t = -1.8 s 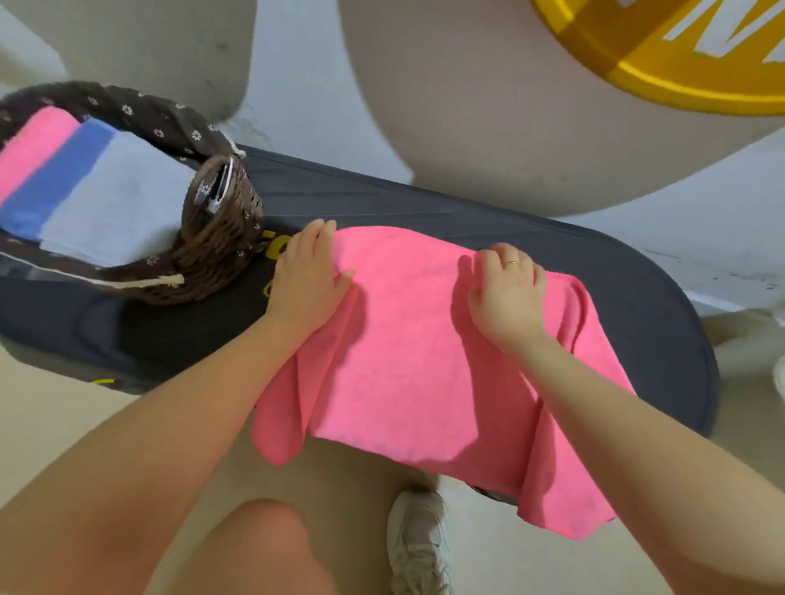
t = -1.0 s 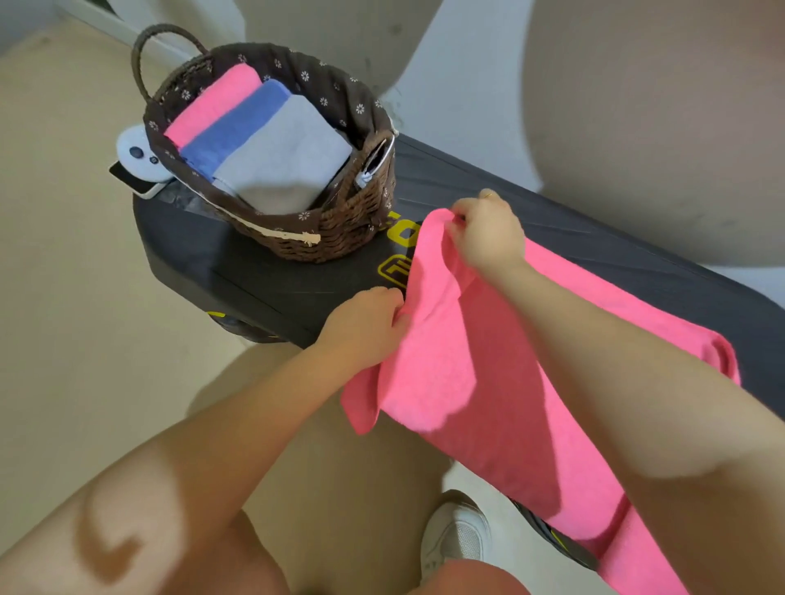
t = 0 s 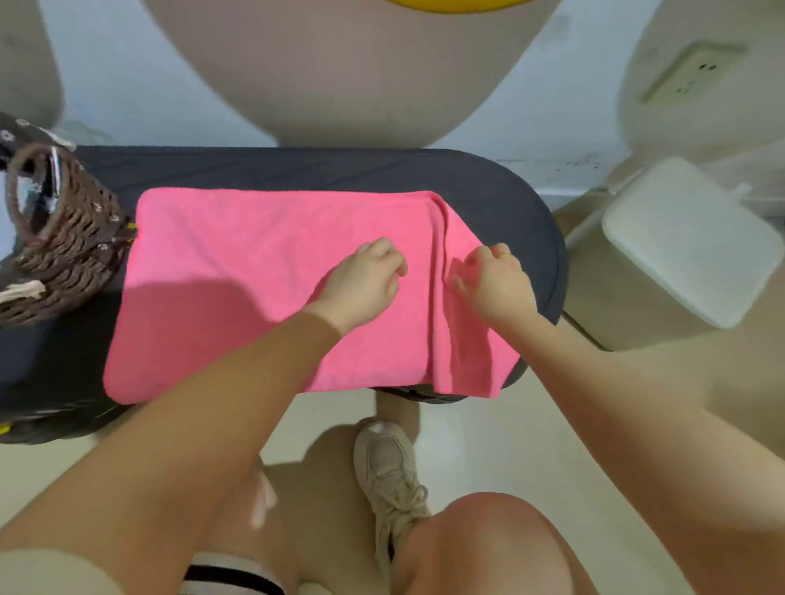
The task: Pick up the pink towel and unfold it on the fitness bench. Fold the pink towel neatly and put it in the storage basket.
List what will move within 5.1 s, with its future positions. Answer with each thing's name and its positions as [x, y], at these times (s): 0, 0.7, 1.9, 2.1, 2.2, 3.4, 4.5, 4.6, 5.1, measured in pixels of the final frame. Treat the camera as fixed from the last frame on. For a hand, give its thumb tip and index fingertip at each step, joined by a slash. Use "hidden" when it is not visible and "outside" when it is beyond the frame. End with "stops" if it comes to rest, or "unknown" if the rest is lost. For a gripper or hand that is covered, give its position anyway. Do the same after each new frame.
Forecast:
pink towel: [307, 285] [323, 279] [336, 284] [329, 286] [329, 290] [364, 303] [366, 323] [368, 322] [391, 316]
left hand: [385, 273]/[396, 271] [447, 273]/[440, 241] [494, 337]/[497, 259] [495, 350]/[498, 265] [490, 352]/[498, 268] [137, 344]/[107, 356] [136, 326]/[133, 335] [142, 333]/[137, 338] [176, 347]/[152, 352]
right hand: [455, 272]/[475, 266] [458, 290]/[474, 274] [538, 311]/[559, 319] [537, 338]/[552, 346] [547, 336]/[554, 343] [140, 294]/[121, 303] [205, 203]/[202, 193] [202, 218]/[194, 202] [292, 221]/[288, 212]

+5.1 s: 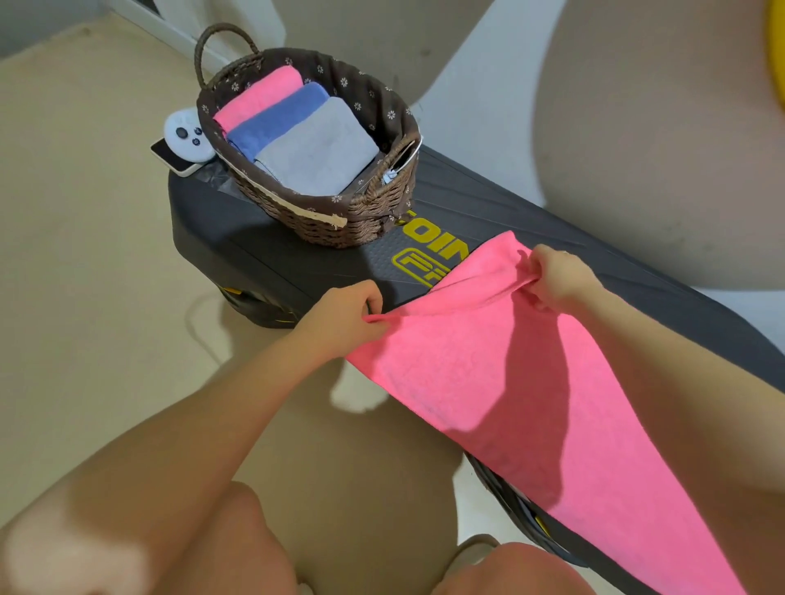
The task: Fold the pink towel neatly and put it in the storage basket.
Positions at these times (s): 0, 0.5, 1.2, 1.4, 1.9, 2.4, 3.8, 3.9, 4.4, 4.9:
pink towel: [583, 436] [542, 421] [466, 280] [519, 330] [550, 335] [541, 351] [544, 355] [550, 356] [545, 356] [540, 359]
left hand: [388, 324]/[375, 317] [369, 291]/[355, 290] [403, 181]/[366, 174] [487, 268]/[462, 255] [634, 408]/[608, 405] [622, 479]/[604, 470] [526, 479]/[566, 425] [539, 442]/[564, 392] [444, 400]/[449, 383] [376, 412]/[397, 388]
right hand: [530, 282]/[532, 273] [509, 205]/[512, 184] [504, 87]/[495, 58] [589, 188]/[575, 166] [703, 293]/[709, 283] [693, 344]/[673, 336] [601, 507]/[609, 529] [597, 464]/[620, 466] [532, 539]/[553, 463] [566, 553]/[565, 506]

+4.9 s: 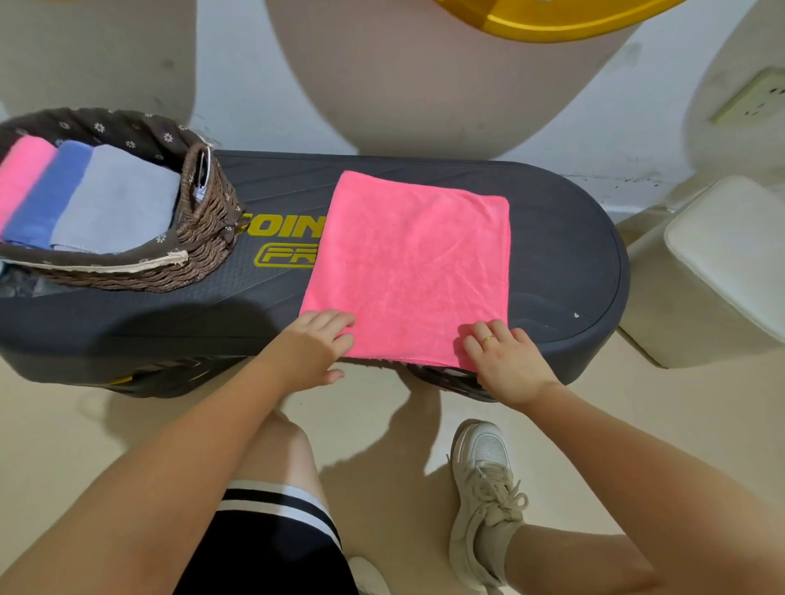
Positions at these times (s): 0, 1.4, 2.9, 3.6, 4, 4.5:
pink towel: [412, 270] [417, 285] [411, 277] [408, 272] [401, 268] [382, 269]
left hand: [319, 390]/[323, 360] [343, 248]/[343, 243] [394, 274]/[364, 233] [477, 285]/[467, 235] [450, 281]/[453, 236] [394, 261]/[393, 255]
right hand: [501, 388]/[484, 359] [516, 262]/[505, 272] [428, 275]/[433, 240] [486, 282]/[507, 277] [467, 259]/[469, 248] [413, 261]/[407, 262]

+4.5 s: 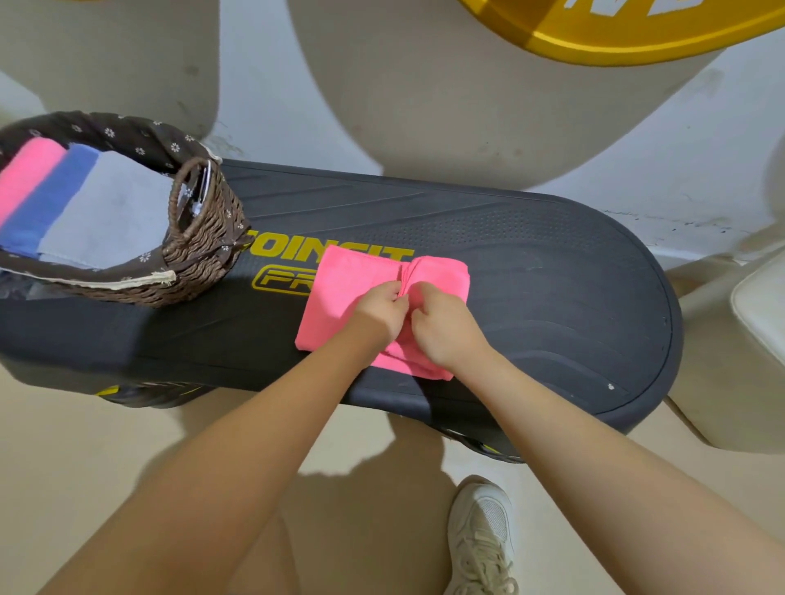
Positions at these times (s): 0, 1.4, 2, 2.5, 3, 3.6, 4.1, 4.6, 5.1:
pink towel: [386, 307] [427, 309] [432, 314] [420, 315] [426, 319] [350, 269] [243, 240] [102, 190] [105, 190]
left hand: [402, 298]/[403, 290] [429, 321]/[403, 256] [446, 342]/[415, 299] [453, 368]/[408, 326] [413, 381]/[411, 333] [313, 298]/[329, 277] [156, 226]/[190, 220] [34, 159]/[18, 142] [49, 200]/[5, 176]
right hand: [420, 304]/[414, 302] [451, 309]/[431, 281] [455, 286]/[468, 276] [416, 294]/[409, 258] [448, 300]/[464, 299] [399, 233]/[387, 245] [276, 267]/[250, 212] [104, 161]/[64, 118] [120, 161]/[102, 150]

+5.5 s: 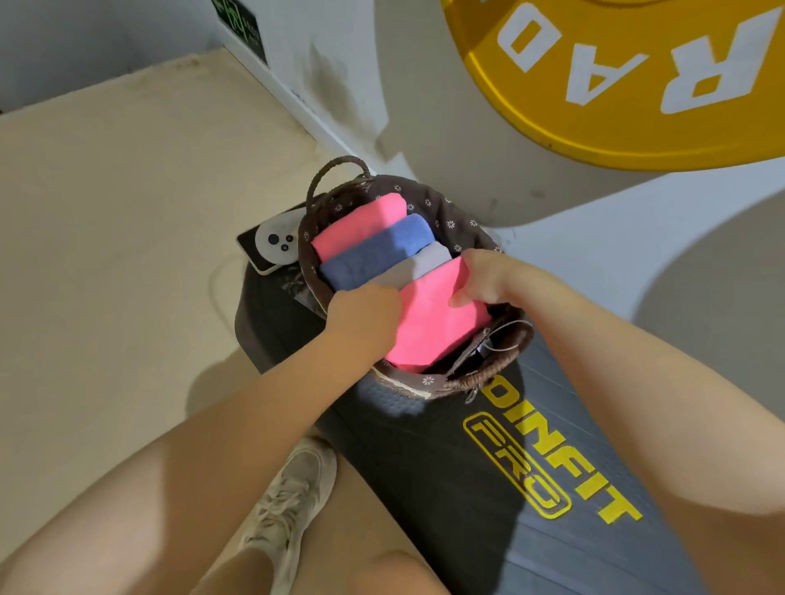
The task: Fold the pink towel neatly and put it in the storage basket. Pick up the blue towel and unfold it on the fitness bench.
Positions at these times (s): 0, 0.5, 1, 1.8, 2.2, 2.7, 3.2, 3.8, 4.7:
left hand: [389, 313]/[385, 296] [436, 353]/[432, 338] [456, 396]/[425, 368] unknown
right hand: [450, 303]/[462, 279] [452, 308]/[490, 306] [466, 334]/[438, 320] unknown

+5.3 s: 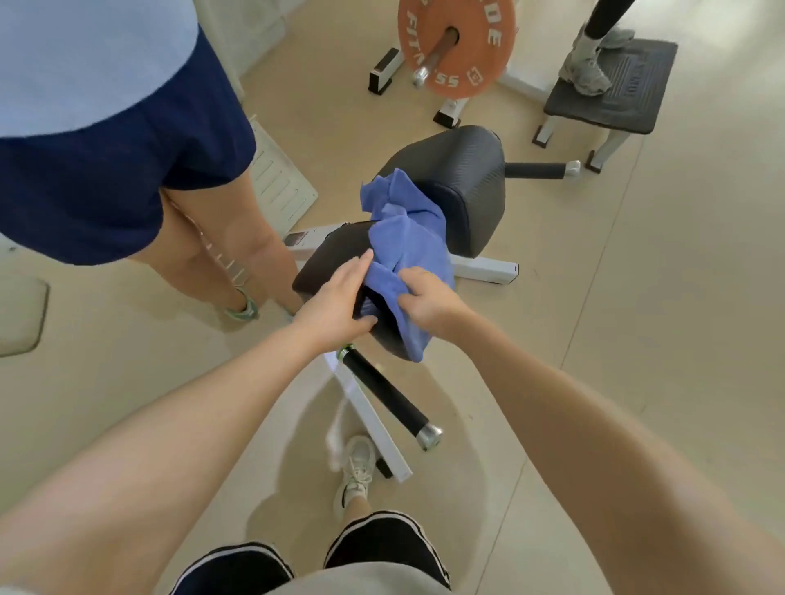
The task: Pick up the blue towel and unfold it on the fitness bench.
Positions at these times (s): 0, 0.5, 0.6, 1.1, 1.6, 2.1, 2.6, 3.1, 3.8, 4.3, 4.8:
blue towel: [405, 245] [227, 467] outside outside outside outside outside outside outside outside outside
left hand: [376, 315]/[368, 249] outside outside outside outside outside outside outside outside outside outside
right hand: [403, 294]/[404, 302] outside outside outside outside outside outside outside outside outside outside

